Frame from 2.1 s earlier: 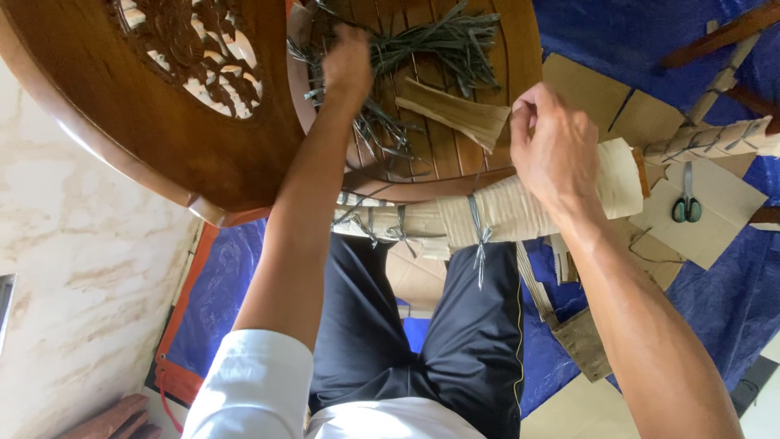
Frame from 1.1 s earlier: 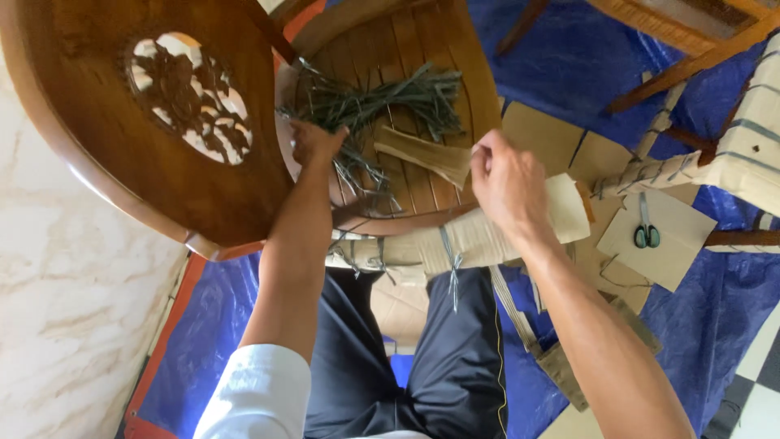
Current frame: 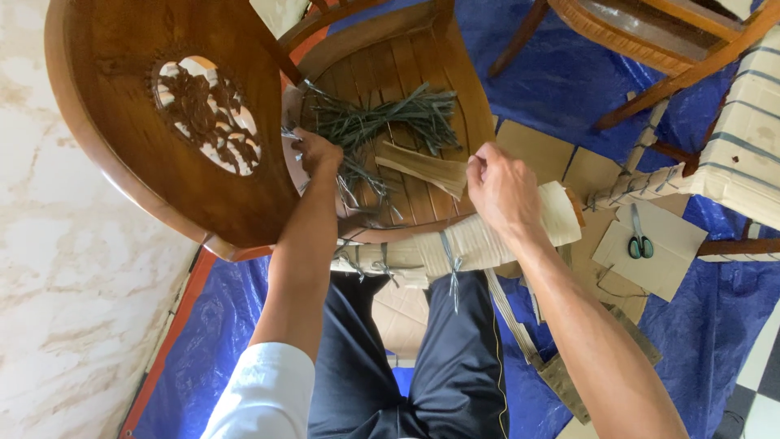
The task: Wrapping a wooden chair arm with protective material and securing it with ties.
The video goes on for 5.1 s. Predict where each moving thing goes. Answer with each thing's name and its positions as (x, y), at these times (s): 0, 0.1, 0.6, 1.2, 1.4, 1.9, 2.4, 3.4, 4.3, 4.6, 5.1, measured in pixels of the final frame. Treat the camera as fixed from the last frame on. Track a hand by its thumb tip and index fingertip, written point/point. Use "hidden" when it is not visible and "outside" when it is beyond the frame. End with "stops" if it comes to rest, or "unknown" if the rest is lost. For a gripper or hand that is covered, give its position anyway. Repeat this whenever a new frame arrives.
left hand: (337, 150)/(292, 134) (340, 153)/(295, 137) (337, 163)/(329, 158) (336, 160)/(329, 155) (339, 161)/(332, 159) (342, 136)/(334, 145) (342, 121)/(332, 127) (359, 109)/(352, 120) (359, 116)/(353, 131) (352, 129)/(347, 124) (357, 113)/(355, 125)

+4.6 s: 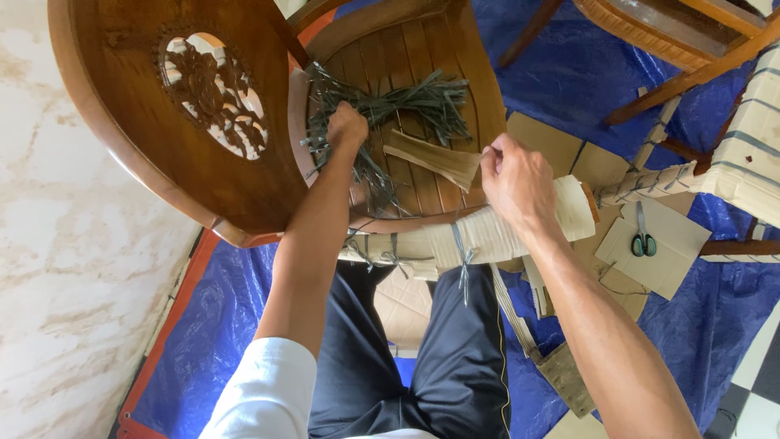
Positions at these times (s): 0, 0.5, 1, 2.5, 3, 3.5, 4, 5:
left hand: (355, 116)/(350, 112) (361, 100)/(358, 112) (359, 112)/(358, 115) (359, 114)/(356, 114) (349, 101)/(329, 99) (356, 110)/(347, 114) (346, 107)/(340, 104) (366, 115)/(350, 115)

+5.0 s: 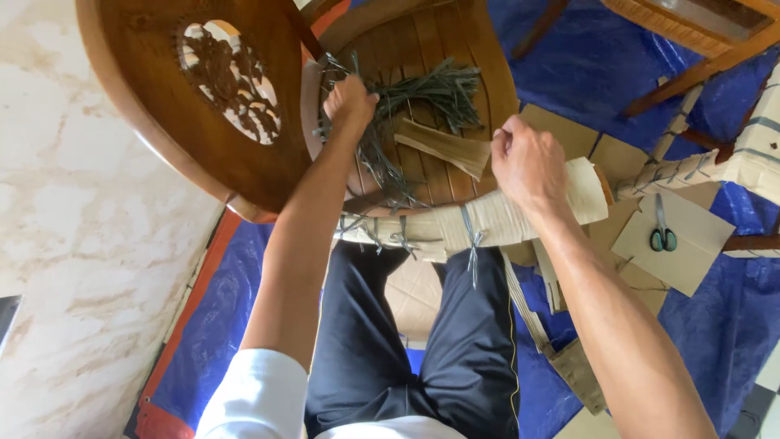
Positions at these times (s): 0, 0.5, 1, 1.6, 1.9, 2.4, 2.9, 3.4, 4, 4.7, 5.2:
grey plastic tie strip: hidden (403, 89) (449, 118) (492, 157) (464, 155) (345, 156) (334, 153) (371, 148) (422, 121) stops
grey plastic tie strip: hidden (411, 63) (455, 107) (496, 141) (493, 131) (490, 130) (415, 98) hidden hidden hidden hidden
left hand: (375, 98)/(360, 98) (379, 72)/(381, 64) (438, 123)/(442, 115) (485, 158)/(494, 151) (455, 158)/(463, 145) (338, 132)/(331, 121) (322, 130)/(311, 119) (370, 149)/(363, 126) (382, 153)/(374, 141) (373, 147)/(368, 140) (371, 145)/(367, 138)
right hand: (499, 131)/(503, 138) (498, 122)/(502, 124) (478, 141)/(501, 128) (488, 143)/(492, 135) (487, 133)/(496, 144) (488, 136)/(490, 137) (434, 135)/(431, 103) (385, 149)/(374, 107) (473, 126)/(476, 133) (467, 121)/(480, 137) (476, 116)/(481, 134)

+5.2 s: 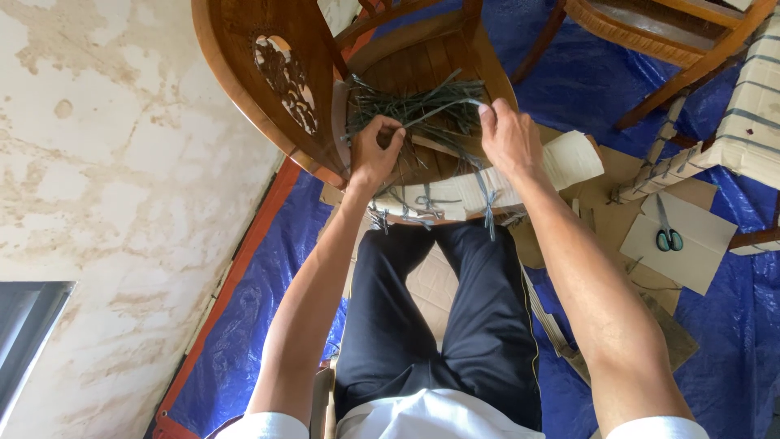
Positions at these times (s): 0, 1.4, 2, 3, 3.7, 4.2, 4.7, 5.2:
grey plastic tie strip: (439, 110) (437, 112) (435, 112) (433, 112) (439, 120) (613, 172) (543, 268) (495, 173)
left hand: (402, 130)/(398, 126) (399, 128)/(397, 126) (397, 127)/(395, 125) (396, 126)/(394, 124) (411, 119)/(409, 111) (467, 126)/(464, 110) (507, 187)/(499, 148) (511, 201)/(490, 150)
right hand: (486, 104)/(490, 122) (485, 104)/(491, 122) (484, 104)/(491, 122) (484, 103)/(491, 121) (482, 113)/(483, 80) (613, 175)/(601, 178) (548, 241)/(541, 240) (494, 181)/(491, 182)

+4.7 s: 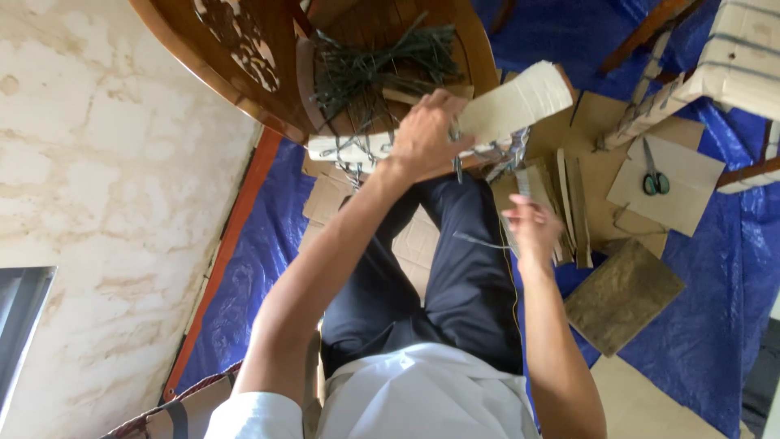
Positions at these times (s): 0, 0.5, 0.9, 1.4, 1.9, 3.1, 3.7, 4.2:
grey plastic tie strip: (518, 226) (466, 133) (460, 116) (460, 130) (469, 139) (468, 119) (473, 132) (479, 139)
left hand: (472, 143)/(461, 102) (478, 158)/(455, 106) (472, 116)/(441, 103) (467, 110)/(460, 105) (461, 106)/(463, 98) (479, 153)/(481, 138) (468, 128)/(478, 120) (478, 137)/(462, 132)
right hand: (521, 198)/(515, 197) (465, 141)/(464, 142) (468, 127)/(463, 128) (470, 131)/(468, 139) (482, 163)/(480, 156) (482, 136)/(476, 123) (481, 142)/(475, 137) (477, 145)/(487, 142)

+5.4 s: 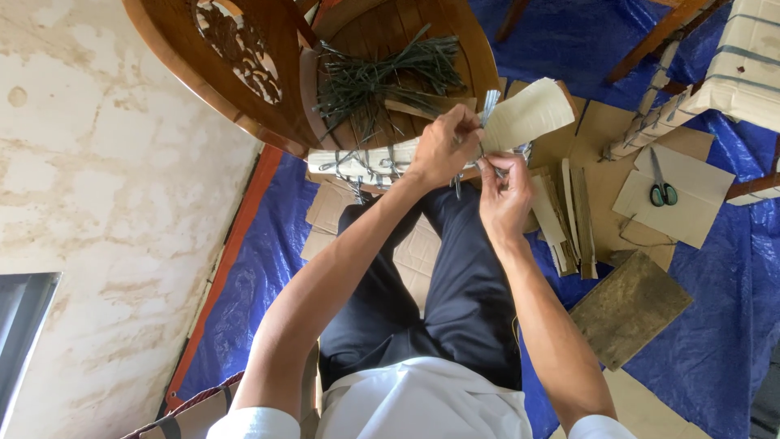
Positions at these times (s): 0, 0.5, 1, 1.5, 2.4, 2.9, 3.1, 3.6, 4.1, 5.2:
left hand: (480, 134)/(471, 127) (477, 133)/(470, 125) (466, 117)/(462, 112) (467, 152)/(463, 146) (473, 153)/(481, 130) (476, 148)/(473, 138) (474, 142)/(475, 134) (472, 145)/(477, 133) (477, 144)/(474, 137) (474, 150)/(472, 139)
right hand: (479, 161)/(488, 161) (481, 171)/(486, 171) (477, 176)/(481, 178) (494, 159)/(498, 159) (487, 147)/(485, 146) (490, 142)/(489, 144) (490, 137)/(487, 141) (482, 137)/(485, 138) (482, 139)/(486, 135) (486, 149)/(489, 142)

